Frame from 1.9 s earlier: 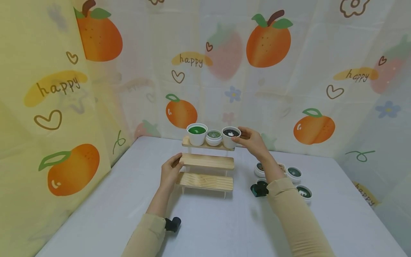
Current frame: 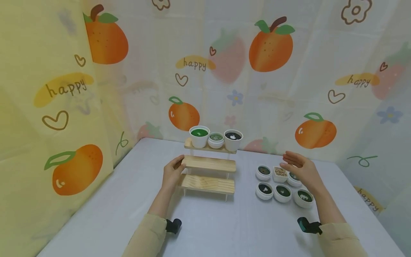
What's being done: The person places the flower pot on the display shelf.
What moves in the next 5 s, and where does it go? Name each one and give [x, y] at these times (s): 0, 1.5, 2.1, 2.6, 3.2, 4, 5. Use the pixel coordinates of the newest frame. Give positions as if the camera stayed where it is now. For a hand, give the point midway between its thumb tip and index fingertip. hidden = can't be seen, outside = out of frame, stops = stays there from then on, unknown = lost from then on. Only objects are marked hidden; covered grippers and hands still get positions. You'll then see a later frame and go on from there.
round white pot with teal filling and white flower: [304, 198] [304, 198] [304, 199] [304, 198] [304, 198] [307, 189] [285, 176]
right hand: [279, 156] [305, 188] [302, 195] [301, 196] [301, 195] [305, 186] [283, 173]

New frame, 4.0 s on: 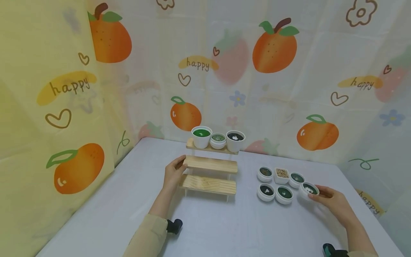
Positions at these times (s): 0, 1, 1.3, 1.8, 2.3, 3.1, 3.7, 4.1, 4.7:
round white pot with teal filling and white flower: [309, 191] [287, 177] [279, 175] [256, 167] [239, 161] [219, 161] [205, 159] [199, 159] [196, 158]
right hand: [307, 188] [285, 175] [276, 172] [254, 166] [236, 159] [216, 159] [202, 158] [196, 157] [192, 156]

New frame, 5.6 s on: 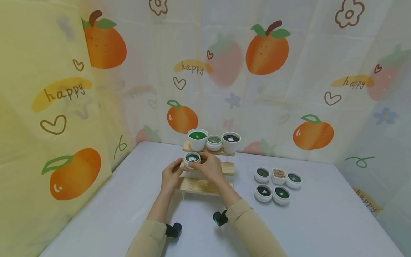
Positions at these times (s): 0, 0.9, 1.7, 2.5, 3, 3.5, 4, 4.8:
right hand: [189, 159] [196, 159] [212, 162] [235, 164] [256, 168] [273, 175] [281, 181] [279, 188]

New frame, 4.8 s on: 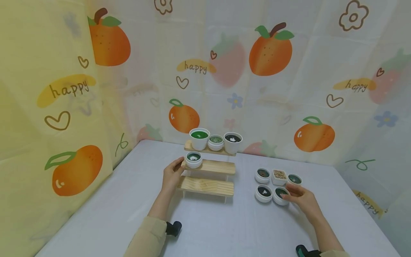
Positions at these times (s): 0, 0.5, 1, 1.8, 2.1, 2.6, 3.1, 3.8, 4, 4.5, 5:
round white pot with dark green filling: [281, 196] [281, 196] [281, 196] [282, 193] [283, 191] [285, 187] [281, 182] [270, 176] [266, 174] [257, 170] [246, 167]
right hand: [279, 189] [278, 192] [277, 193] [279, 190] [280, 188] [282, 185] [278, 179] [267, 173] [264, 171] [254, 167] [244, 164]

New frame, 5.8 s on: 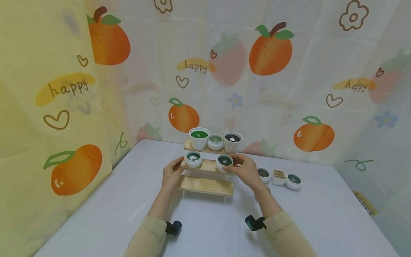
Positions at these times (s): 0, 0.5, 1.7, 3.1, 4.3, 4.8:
round white pot with dark green filling: [225, 163] [215, 163] [211, 161] stops
right hand: [221, 161] [212, 161] [208, 158] [228, 162] [259, 172] [264, 178]

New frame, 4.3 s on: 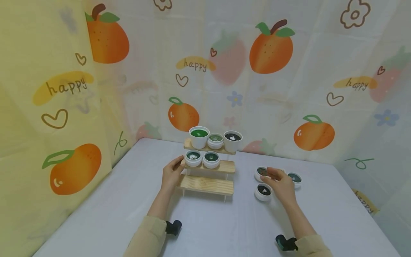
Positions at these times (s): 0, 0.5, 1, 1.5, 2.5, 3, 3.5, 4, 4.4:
round white pot with black filling: [263, 192] [263, 192] [263, 192] [263, 192] [263, 192] [263, 191] [260, 188] [257, 178] [253, 169]
right hand: [260, 171] [265, 177] [266, 179] [263, 186] [260, 191] [260, 190] [257, 187] [254, 177] [249, 167]

